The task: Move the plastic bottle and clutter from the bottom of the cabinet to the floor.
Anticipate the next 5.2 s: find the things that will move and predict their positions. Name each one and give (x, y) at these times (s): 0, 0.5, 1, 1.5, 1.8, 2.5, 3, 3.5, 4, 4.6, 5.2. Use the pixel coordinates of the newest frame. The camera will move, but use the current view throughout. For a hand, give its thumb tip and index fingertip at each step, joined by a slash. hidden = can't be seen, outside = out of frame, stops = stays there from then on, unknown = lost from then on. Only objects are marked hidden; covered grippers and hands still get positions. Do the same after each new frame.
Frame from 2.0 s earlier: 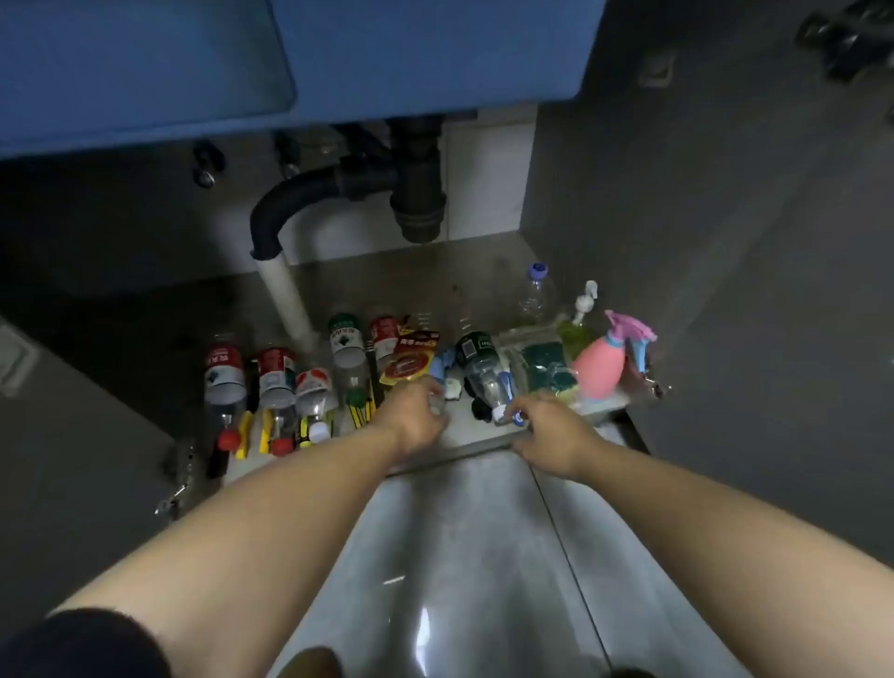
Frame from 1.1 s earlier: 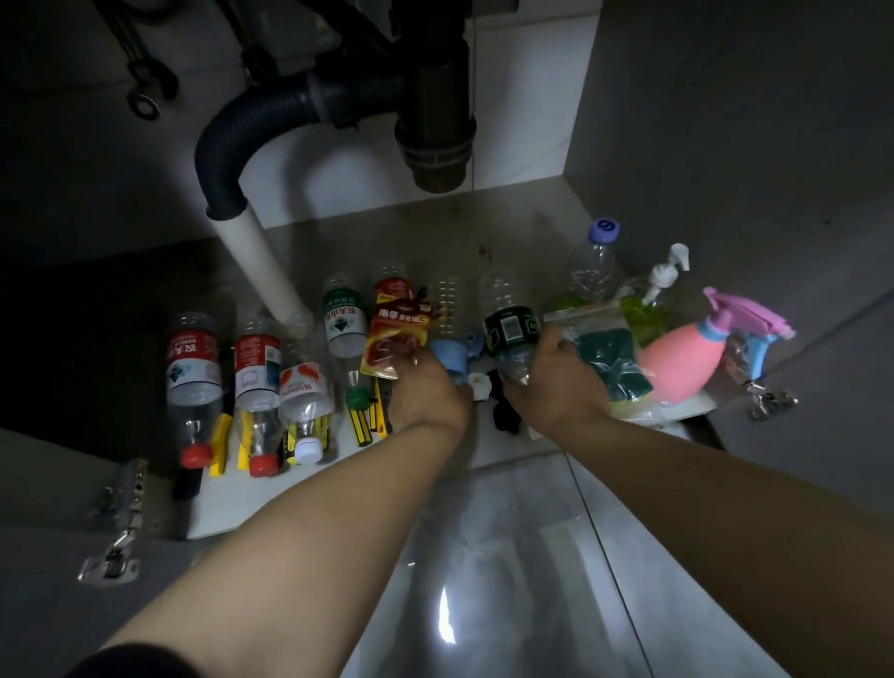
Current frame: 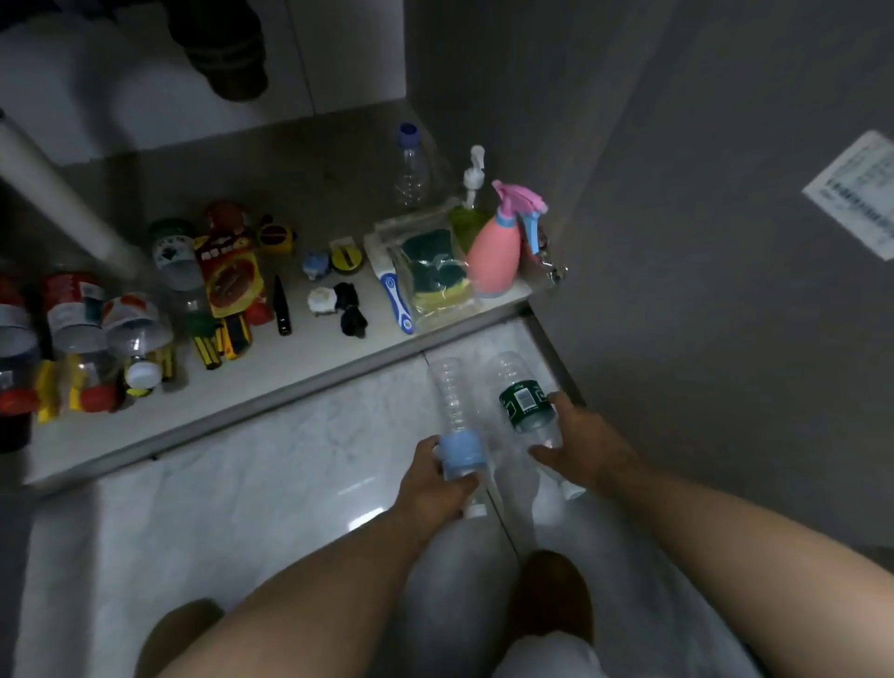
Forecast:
clear bottle with light blue label: (458, 433) (467, 396) (501, 378) (524, 361) (524, 370) stops
clear bottle with dark green label: (531, 415) (512, 378) (529, 359) (542, 350) stops
red-capped bottle with red label: (81, 333) (81, 333) (81, 333) (81, 333) (81, 333) (81, 333) (74, 320) (89, 307) (410, 451) (445, 388) (451, 382)
clear bottle with white and orange label: (137, 333) (137, 333) (137, 333) (137, 333) (137, 333) (137, 333) (119, 317) (158, 295) (476, 412) (488, 374) (488, 370)
left hand: (480, 477)/(458, 460) (497, 430)/(445, 386) (505, 402)/(488, 366) (462, 394)/(471, 382) (409, 395)/(425, 387) (61, 344)/(53, 321) (97, 306)/(48, 292) (109, 291)/(89, 274) (424, 438)/(397, 423) (452, 399)/(429, 379) (465, 419)/(456, 381)
right hand: (529, 450)/(547, 400) (526, 437)/(529, 394) (535, 437)/(540, 381) (523, 433)/(516, 378) (495, 428)/(474, 406) (170, 368)/(186, 338) (93, 343)/(168, 290) (163, 352)/(202, 298) (479, 458)/(499, 410) (490, 434)/(496, 381) (490, 437)/(493, 382)

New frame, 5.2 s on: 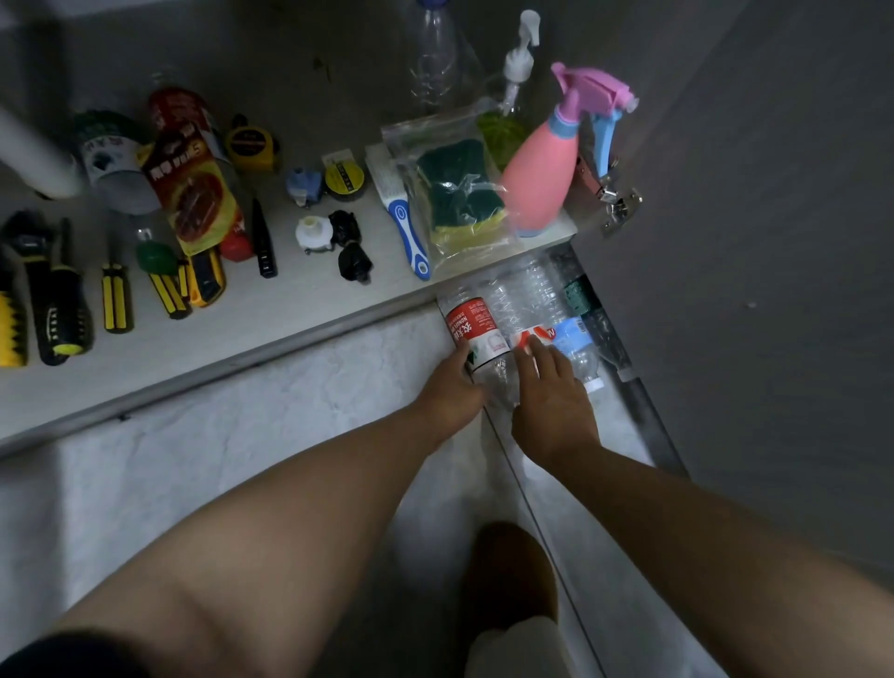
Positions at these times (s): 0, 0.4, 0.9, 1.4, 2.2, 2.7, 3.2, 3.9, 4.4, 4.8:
red-capped bottle with red label: (485, 350) (477, 371) stops
red-capped bottle with red label: outside outside outside outside outside (355, 380) (381, 403) (408, 381) (402, 378) (394, 405)
green-capped bottle with green and white label: (123, 182) (123, 182) (123, 182) (106, 163) (90, 149) (440, 353) (433, 381) (447, 360) (439, 355) (441, 393)
left hand: (491, 387)/(480, 340) (458, 390)/(461, 341) (99, 313)/(129, 276) outside outside (367, 411)/(303, 342) (411, 436)/(355, 387) (420, 428)/(395, 369) (411, 422)/(397, 370) (326, 363)/(347, 352)
right hand: (518, 407)/(524, 342) (514, 404)/(503, 366) (308, 326)/(299, 320) (96, 229)/(61, 160) (2, 165)/(33, 86) (456, 412)/(424, 312) (433, 432)/(433, 362) (453, 432)/(443, 369) (446, 427)/(433, 363) (404, 375)/(376, 344)

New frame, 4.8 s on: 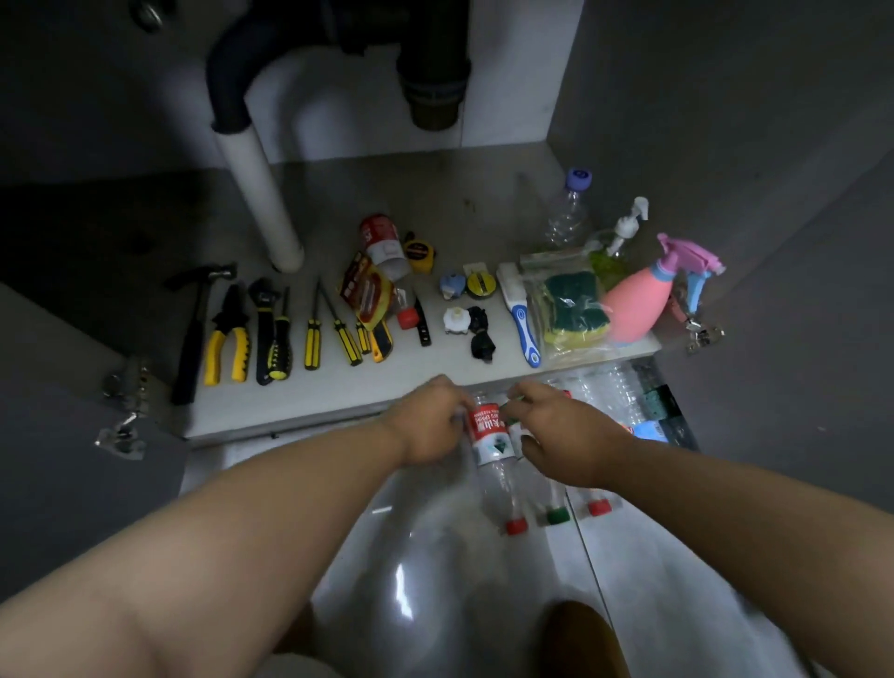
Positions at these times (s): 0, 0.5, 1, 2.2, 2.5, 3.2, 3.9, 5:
red-capped bottle with red label: (387, 257) (387, 257) (386, 250) (565, 359) (620, 450) (636, 420) (652, 435) (652, 435)
red and yellow packet: (367, 291) (362, 289) (363, 279) (493, 328) (551, 426) (551, 449) (580, 431) (590, 422)
left hand: (463, 419)/(476, 414) (369, 330)/(364, 286) (386, 291)/(358, 273) (499, 357)/(484, 311) (564, 451)/(550, 408) (559, 472)/(554, 430) (532, 460)/(523, 421) (506, 475)/(506, 420)
right hand: (523, 439)/(501, 411) (417, 333)/(419, 301) (396, 279)/(414, 253) (566, 419)/(583, 359) (622, 503)/(651, 447) (642, 468)/(673, 416) (585, 447)/(589, 437) (582, 460)/(603, 431)

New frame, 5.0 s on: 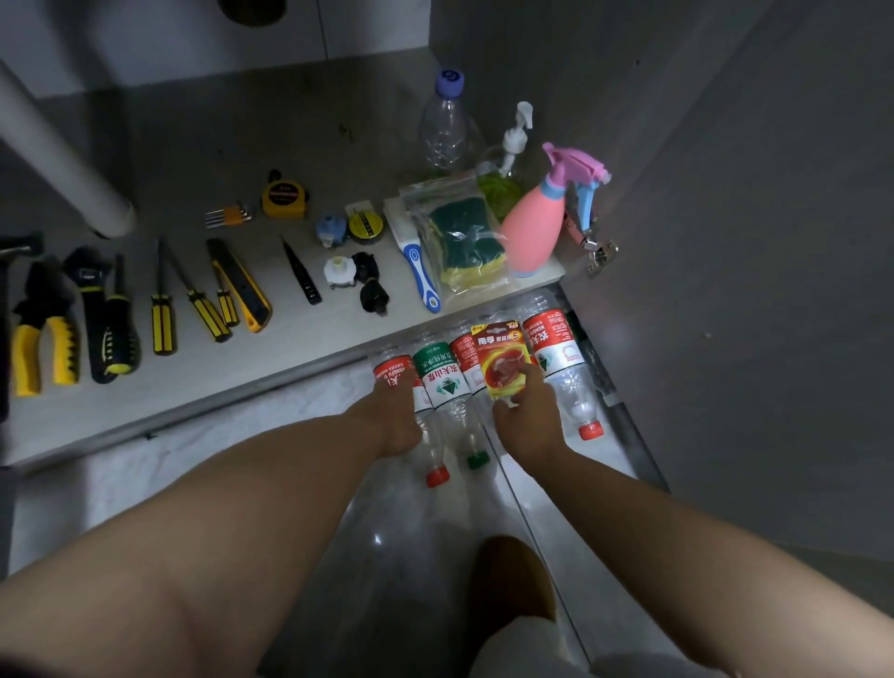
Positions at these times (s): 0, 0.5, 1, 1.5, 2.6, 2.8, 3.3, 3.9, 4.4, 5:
red-capped bottle with red label: (411, 405) (423, 425) stops
pink spray bottle: (536, 222) (536, 222) (536, 225) (474, 190) (338, 213) (356, 212) (445, 345) (471, 425) (463, 426) (377, 401)
blue-capped bottle of green liquid: (447, 130) (447, 130) (447, 130) (447, 130) (453, 100) (482, 64) (625, 441) (604, 478) (599, 476) (592, 480)
left hand: (416, 431)/(413, 373) (450, 341)/(459, 346) (437, 284)/(452, 280) (488, 246)/(448, 180) (344, 173)/(321, 178) (371, 172)/(343, 170) (496, 348)/(454, 293) (518, 427)/(481, 366) (509, 422)/(471, 365) (426, 449)/(381, 373)
right hand: (493, 401)/(512, 367) (538, 283)/(531, 236) (555, 149)/(577, 154) (507, 22)/(499, 31) (471, 28)/(474, 12) outside (670, 417)/(691, 408) (664, 488)/(643, 471) (667, 482)/(658, 446) (410, 349)/(441, 359)

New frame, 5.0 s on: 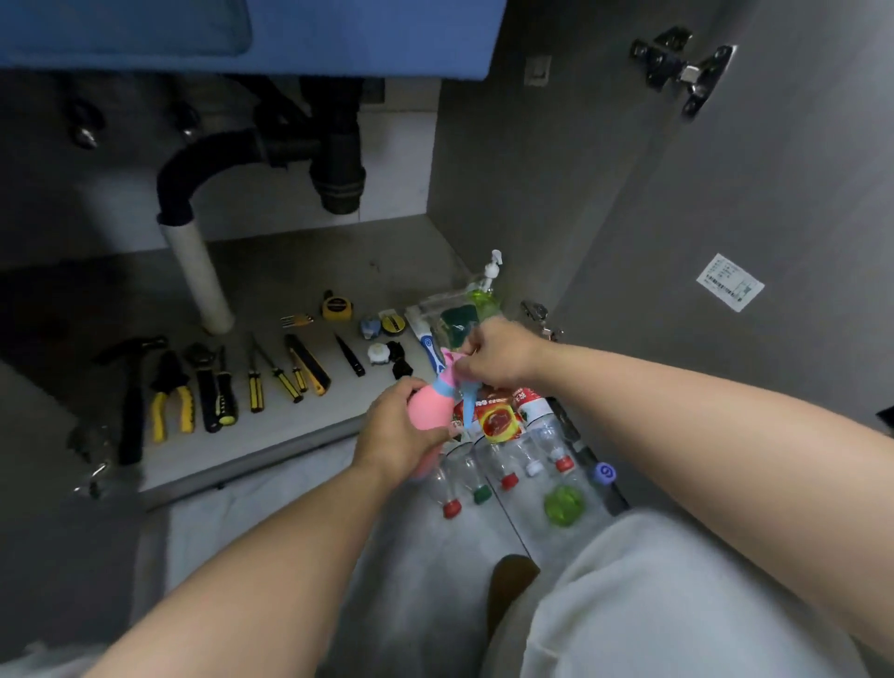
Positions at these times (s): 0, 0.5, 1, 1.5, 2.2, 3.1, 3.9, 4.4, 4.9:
pink spray bottle: (433, 405) (395, 428) (378, 441) stops
pump bottle of green soap: (485, 294) (485, 294) (485, 294) (485, 294) (484, 292) (539, 411) (529, 501) stops
left hand: (462, 432)/(433, 392) (347, 380)/(343, 372) (350, 368)/(352, 368) (368, 357)/(374, 359) (424, 356)/(433, 361) (468, 381)/(476, 385) (455, 398)/(463, 403) (412, 364)/(422, 366) (399, 358)/(411, 358)
right hand: (455, 369)/(470, 376) (386, 391)/(403, 390) (373, 405)/(386, 398) (396, 395)/(404, 378) (488, 271)/(485, 255) (557, 354)/(556, 359) (563, 486)/(547, 485) (481, 339)/(498, 330) (451, 342)/(469, 346)

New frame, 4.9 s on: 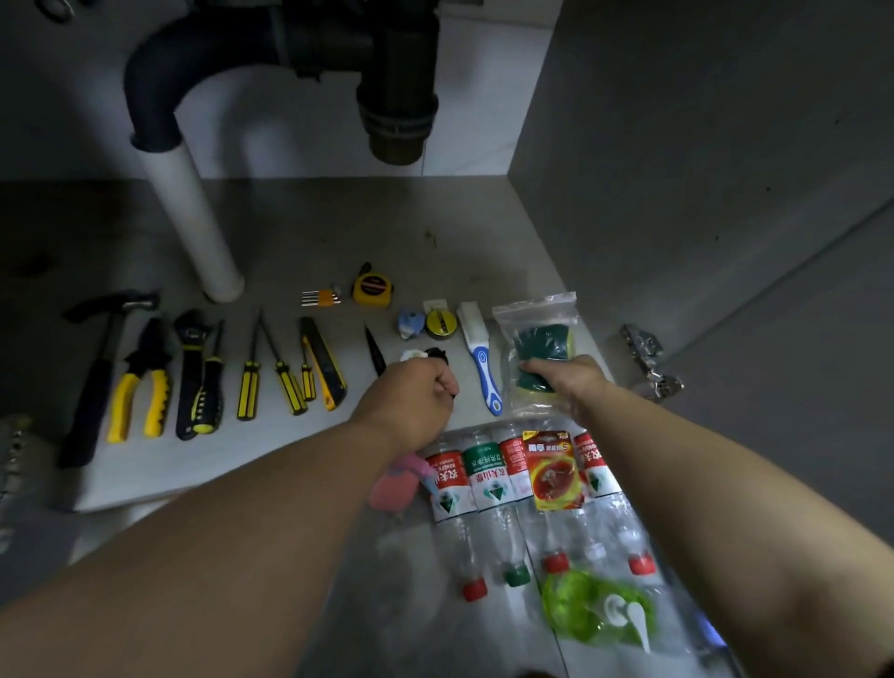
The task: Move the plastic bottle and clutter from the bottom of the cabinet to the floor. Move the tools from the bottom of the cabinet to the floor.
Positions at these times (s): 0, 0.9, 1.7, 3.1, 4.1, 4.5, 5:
bagged green and yellow sponges: (542, 352) (515, 395) (477, 371) outside outside (639, 670) (639, 670)
left hand: (439, 391)/(456, 393) (533, 388)/(471, 322) (478, 356)/(457, 329) outside/(788, 659) (539, 569)/(541, 554) (438, 500)/(446, 482) (379, 398)/(396, 377)
right hand: (515, 368)/(537, 374) (660, 321)/(526, 334) (610, 274)/(536, 273) outside outside (643, 544)/(650, 555) (472, 391)/(478, 392)

